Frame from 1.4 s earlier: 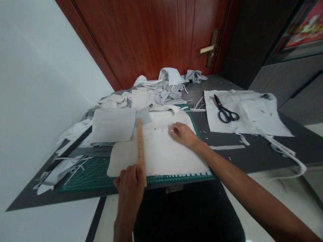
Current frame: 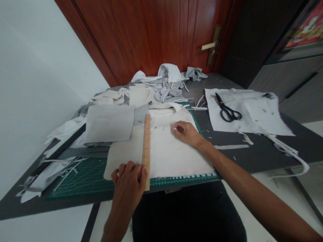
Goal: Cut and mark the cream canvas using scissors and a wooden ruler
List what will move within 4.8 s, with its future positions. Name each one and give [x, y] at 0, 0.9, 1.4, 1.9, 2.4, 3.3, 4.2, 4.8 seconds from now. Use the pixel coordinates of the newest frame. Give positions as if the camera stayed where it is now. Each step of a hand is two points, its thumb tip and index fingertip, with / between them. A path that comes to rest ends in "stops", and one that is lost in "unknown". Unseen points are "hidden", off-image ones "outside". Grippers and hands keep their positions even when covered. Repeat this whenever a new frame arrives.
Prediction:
pink tailor's chalk: [175, 128] [175, 128] [178, 130] [150, 142] [150, 141] hidden hidden [159, 172]
left hand: [143, 168]/[143, 174] [147, 167]/[150, 150] [149, 172]/[151, 146] [149, 173]/[150, 142] [150, 172]/[150, 143] [149, 171]/[150, 144] [149, 171]/[150, 145] [144, 163]/[152, 148]
right hand: [175, 130]/[174, 132] [174, 128]/[176, 131] [177, 131]/[179, 135] [149, 141]/[153, 144] [150, 139]/[153, 143] [150, 143]/[152, 145] [151, 172]/[152, 179] [159, 170]/[164, 183]

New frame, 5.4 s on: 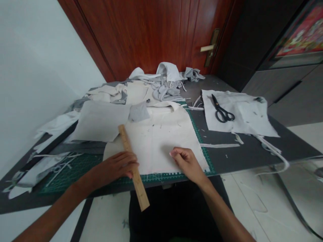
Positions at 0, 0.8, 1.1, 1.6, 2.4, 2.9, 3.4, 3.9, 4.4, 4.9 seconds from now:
wooden ruler: [132, 165] [138, 163] [148, 172] [151, 178] [149, 178] [150, 177] [151, 177] [150, 180] [150, 181] [154, 178]
pink tailor's chalk: [171, 154] [180, 149] [171, 157] [175, 165] [174, 163] [174, 162] [164, 163] [129, 172] [129, 176] [134, 173]
left hand: [132, 173]/[138, 167] [139, 166]/[144, 158] [152, 175]/[158, 167] [130, 185]/[139, 177] [126, 187]/[135, 178] [132, 189]/[135, 179] [140, 189]/[137, 179] [140, 189]/[136, 181] [140, 190]/[136, 184] [140, 189]/[136, 181]
right hand: [171, 152]/[180, 163] [180, 146]/[182, 158] [172, 156]/[172, 163] [175, 165]/[177, 173] [174, 163]/[178, 172] [173, 163]/[178, 172] [163, 164]/[169, 173] [128, 173]/[136, 175] [125, 179]/[134, 178] [132, 177]/[143, 176]

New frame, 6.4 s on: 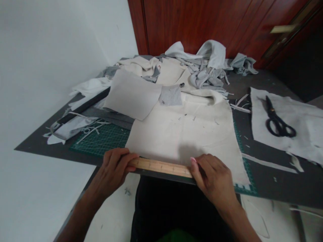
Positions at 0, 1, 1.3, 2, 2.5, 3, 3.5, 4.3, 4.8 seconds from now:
wooden ruler: [164, 167] [168, 167] [167, 167] [167, 167] [164, 168] [168, 167] [172, 167] [170, 168] [168, 169]
pink tailor's chalk: [193, 160] [188, 158] [188, 159] [165, 157] [135, 154] [156, 157] [181, 162] hidden hidden
left hand: [134, 165]/[135, 157] [144, 176]/[150, 162] [147, 176]/[149, 161] [147, 174]/[148, 163] [146, 174]/[147, 167] stops
right hand: [191, 161]/[193, 170] [189, 161]/[191, 170] [189, 162]/[191, 169] [166, 157]/[169, 166] [134, 154]/[141, 157] [135, 153]/[142, 155] [181, 163]/[188, 170] [124, 152]/[132, 155] [136, 153]/[143, 157]

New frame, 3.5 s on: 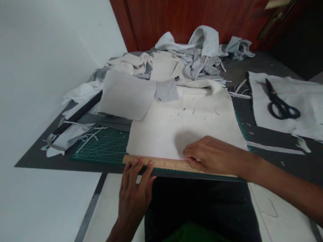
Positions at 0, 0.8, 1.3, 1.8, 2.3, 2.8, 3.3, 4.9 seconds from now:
wooden ruler: [177, 165] [174, 166] [173, 167] [178, 165] [165, 166] [154, 102] [165, 111] [160, 114]
pink tailor's chalk: [185, 159] hidden hidden [208, 147] [237, 127] [251, 89] [236, 97] [236, 97]
left hand: [151, 174]/[151, 165] [151, 174]/[151, 168] [151, 173]/[150, 167] [151, 173]/[149, 166] [118, 169]/[131, 164] [135, 121]/[133, 115] [149, 122]/[147, 114] [287, 205]/[279, 213]
right hand: [185, 159]/[193, 166] [125, 156]/[134, 158] [138, 155]/[146, 157] [207, 148]/[221, 158] [233, 126]/[239, 138] [245, 88]/[240, 96] [252, 88]/[246, 97] unknown

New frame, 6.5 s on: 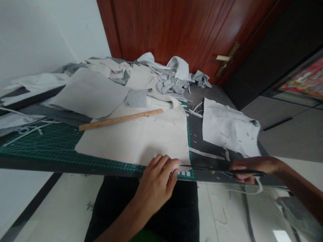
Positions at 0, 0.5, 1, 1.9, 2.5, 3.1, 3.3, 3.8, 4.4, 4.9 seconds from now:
black scissors: [225, 171] [224, 169] [223, 168] [222, 170] [217, 170] [216, 170] [216, 171] [212, 170] [209, 170] [208, 172]
left hand: [177, 170]/[181, 166] [185, 171]/[187, 171] [183, 172]/[188, 171] [184, 174]/[188, 172] [184, 174]/[188, 172] [183, 172]/[189, 172] [183, 173]/[188, 171] [184, 174]/[189, 172] [186, 177]/[190, 174] [187, 178]/[191, 176]
right hand: [238, 180]/[243, 181] [233, 177]/[241, 179] [232, 175]/[241, 177] [232, 175]/[241, 177] [225, 178]/[238, 176] [226, 172]/[238, 176] [224, 175]/[237, 177] [221, 176]/[233, 178] [216, 174]/[228, 177] [215, 175]/[226, 179]

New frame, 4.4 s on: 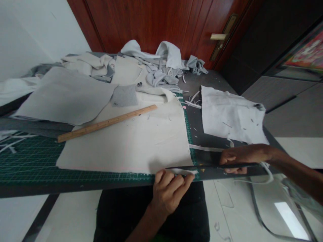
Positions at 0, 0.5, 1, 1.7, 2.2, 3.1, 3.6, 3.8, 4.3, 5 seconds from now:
black scissors: [213, 167] [212, 168] [209, 169] [206, 170] [202, 170] [196, 169] [194, 170] [192, 169] [188, 169] [188, 171]
left hand: [189, 179]/[192, 175] [190, 181]/[194, 177] [192, 180]/[195, 178] [193, 182]/[195, 182] [193, 183]/[196, 182] [195, 185]/[197, 186] [196, 187]/[198, 188] [196, 188]/[199, 188] [198, 189]/[199, 189] [199, 191]/[201, 191]

